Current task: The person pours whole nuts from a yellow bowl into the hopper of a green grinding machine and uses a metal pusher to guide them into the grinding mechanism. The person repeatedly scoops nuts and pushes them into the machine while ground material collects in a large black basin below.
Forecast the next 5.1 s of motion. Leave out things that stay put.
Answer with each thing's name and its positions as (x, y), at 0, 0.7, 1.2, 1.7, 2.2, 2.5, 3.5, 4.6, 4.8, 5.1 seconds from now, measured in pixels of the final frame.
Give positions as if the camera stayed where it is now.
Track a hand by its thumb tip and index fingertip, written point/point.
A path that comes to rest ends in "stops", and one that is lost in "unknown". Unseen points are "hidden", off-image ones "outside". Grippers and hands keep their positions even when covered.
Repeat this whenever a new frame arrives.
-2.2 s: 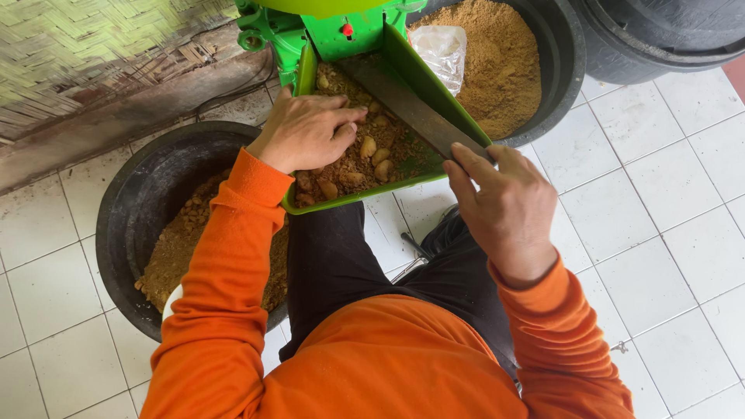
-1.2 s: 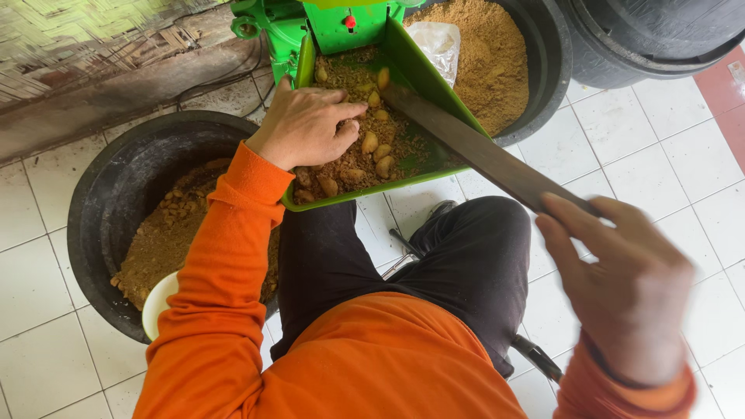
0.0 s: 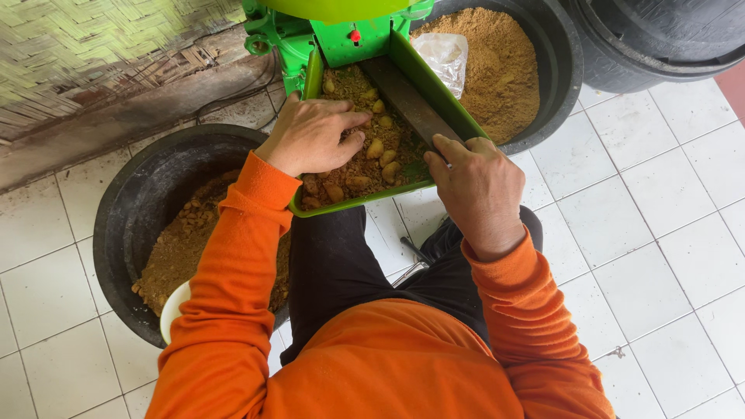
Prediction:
long flat metal pusher: (412, 104) (460, 124) (477, 148) (425, 124) (422, 118) (420, 120) (427, 123) (500, 162) (426, 128) (402, 111)
left hand: (358, 136)/(363, 117) (360, 136)/(364, 115) (360, 136)/(362, 117) (361, 138)/(362, 116) (360, 128)/(370, 123) (363, 134)/(371, 133) (358, 123)/(360, 127) (332, 106)/(335, 95) (333, 108)/(334, 108) (335, 108)/(327, 121)
right hand: (429, 155)/(439, 140) (510, 176)/(519, 156) (526, 192)/(537, 171) (460, 180)/(470, 165) (445, 169)/(455, 152) (440, 171)/(451, 152) (453, 173)/(468, 157) (543, 208)/(557, 189) (458, 177)/(469, 162) (425, 152)/(435, 139)

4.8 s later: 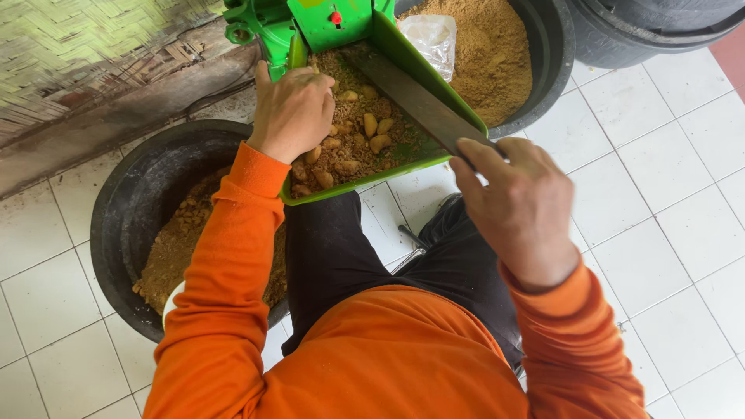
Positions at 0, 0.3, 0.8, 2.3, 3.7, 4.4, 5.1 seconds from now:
long flat metal pusher: (421, 106) (397, 89) (395, 98) (407, 91) (415, 92) (473, 106) (511, 144)
left hand: (326, 90)/(328, 91) (329, 90)/(322, 104) (335, 88)/(320, 97) (336, 98)/(340, 82) (338, 100)/(344, 85) stops
right hand: (457, 157)/(469, 140) (423, 132)/(433, 118) (438, 146)/(447, 128) (443, 148)/(453, 129) (444, 133)/(456, 115) (583, 156)/(584, 156) (617, 205)/(627, 181)

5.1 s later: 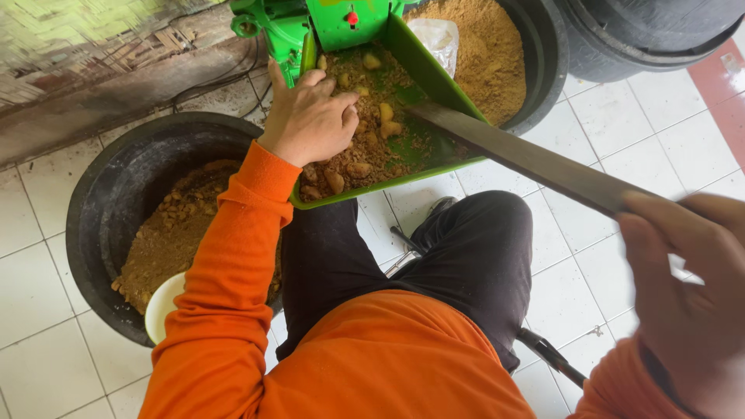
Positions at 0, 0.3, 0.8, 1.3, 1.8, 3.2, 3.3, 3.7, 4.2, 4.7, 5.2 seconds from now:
long flat metal pusher: (526, 159) (494, 140) (425, 96) (424, 91) (551, 154) (419, 83) (436, 94) (496, 132) (475, 139) (453, 122) (473, 123)
right hand: (628, 226)/(639, 204) (569, 213)/(581, 200) (453, 147)/(462, 131) (451, 136)/(461, 116) (675, 236)/(675, 213) (448, 138)/(457, 119) (460, 142)/(471, 122) (571, 196)/(584, 177) (532, 184)/(543, 162) (489, 175)/(502, 159) (504, 161)/(519, 142)

